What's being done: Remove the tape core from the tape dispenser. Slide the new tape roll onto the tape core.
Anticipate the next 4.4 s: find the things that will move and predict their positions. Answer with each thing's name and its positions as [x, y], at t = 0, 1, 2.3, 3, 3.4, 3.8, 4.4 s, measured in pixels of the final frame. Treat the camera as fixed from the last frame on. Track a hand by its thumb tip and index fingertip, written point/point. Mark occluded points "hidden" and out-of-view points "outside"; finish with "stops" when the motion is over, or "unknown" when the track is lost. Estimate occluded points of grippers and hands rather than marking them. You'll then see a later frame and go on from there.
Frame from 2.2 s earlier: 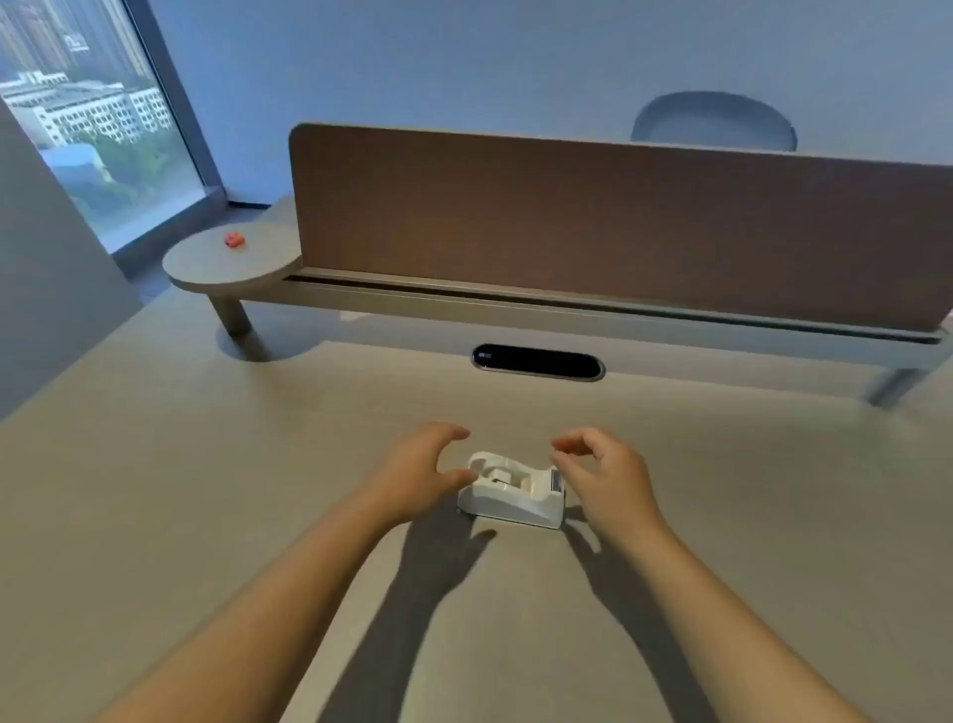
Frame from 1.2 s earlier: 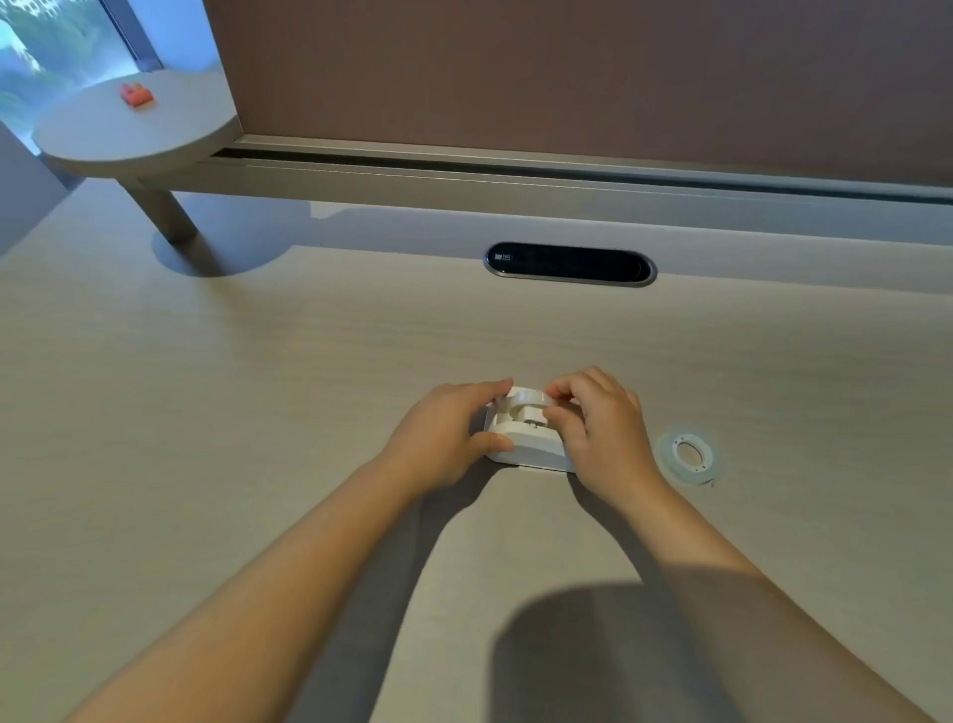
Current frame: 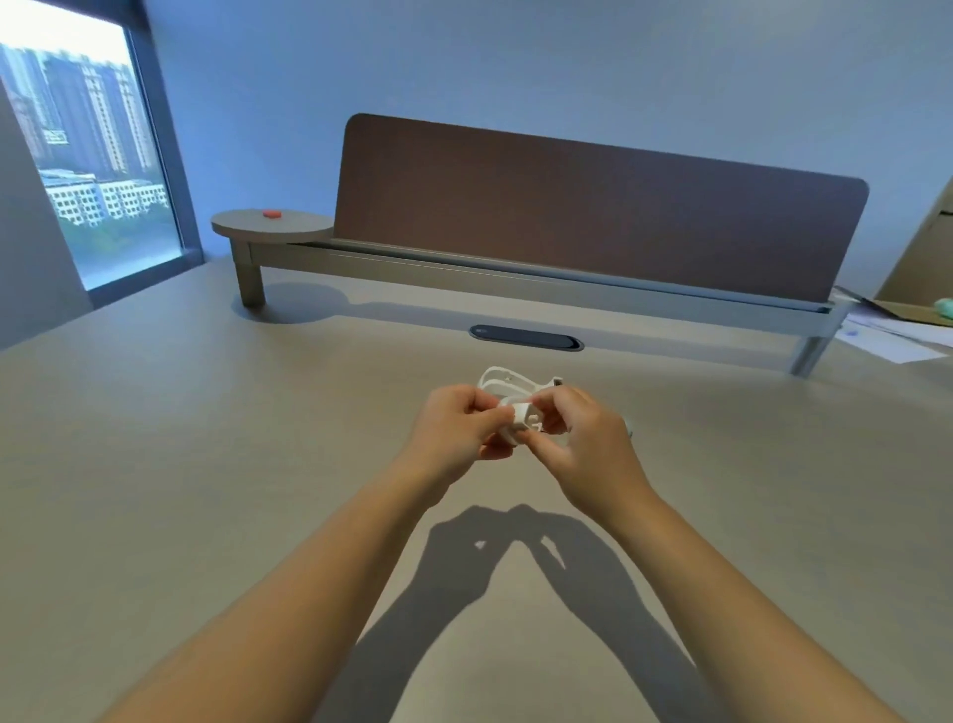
white plastic tape core: [524, 416] [619, 445] [606, 430] [595, 424] [600, 435] [599, 440] [593, 431]
full translucent tape roll: [609, 423] [609, 423] [579, 434] [585, 422] [598, 434] [596, 438] [591, 431]
left hand: [517, 401]/[518, 415] [546, 422]/[545, 415] [579, 423]/[591, 431] [574, 410]/[585, 420] [588, 419]/[602, 432] [595, 439]/[591, 437] [589, 423]/[597, 424]
right hand: [513, 416]/[521, 403] [612, 446]/[616, 427] [597, 432]/[600, 420] [577, 423]/[600, 411] [608, 429]/[593, 428] [604, 432]/[601, 436] [590, 419]/[592, 427]

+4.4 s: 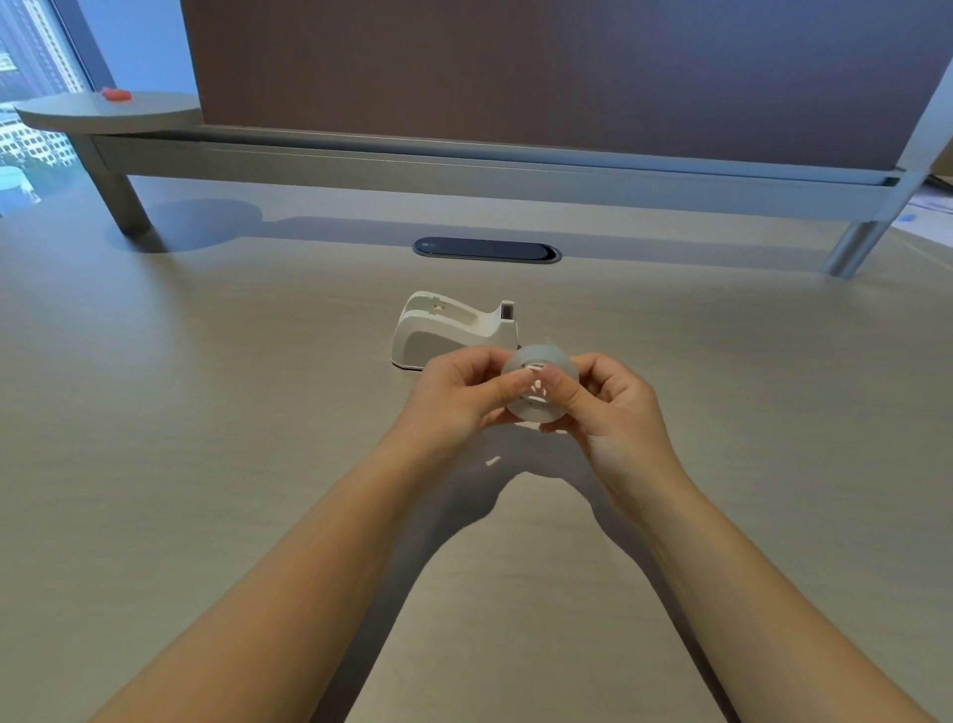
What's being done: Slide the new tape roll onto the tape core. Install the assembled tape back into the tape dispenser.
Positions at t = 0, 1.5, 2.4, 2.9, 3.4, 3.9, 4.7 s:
white plastic tape core: [538, 385] [458, 340] [438, 313] stops
full translucent tape roll: [539, 382] [458, 329] [443, 306] [445, 308] [435, 305] [429, 305] [439, 307]
left hand: [536, 370]/[548, 372] [449, 318]/[461, 309] [435, 296]/[441, 283] [428, 286]/[445, 286] [400, 289]/[410, 276] [431, 314]/[420, 285] [447, 320]/[441, 282]
right hand: [535, 366]/[539, 377] [467, 324]/[461, 310] [462, 344]/[476, 296] [462, 344]/[474, 295] [452, 283]/[447, 306] [438, 273]/[456, 295] [502, 281]/[487, 268]

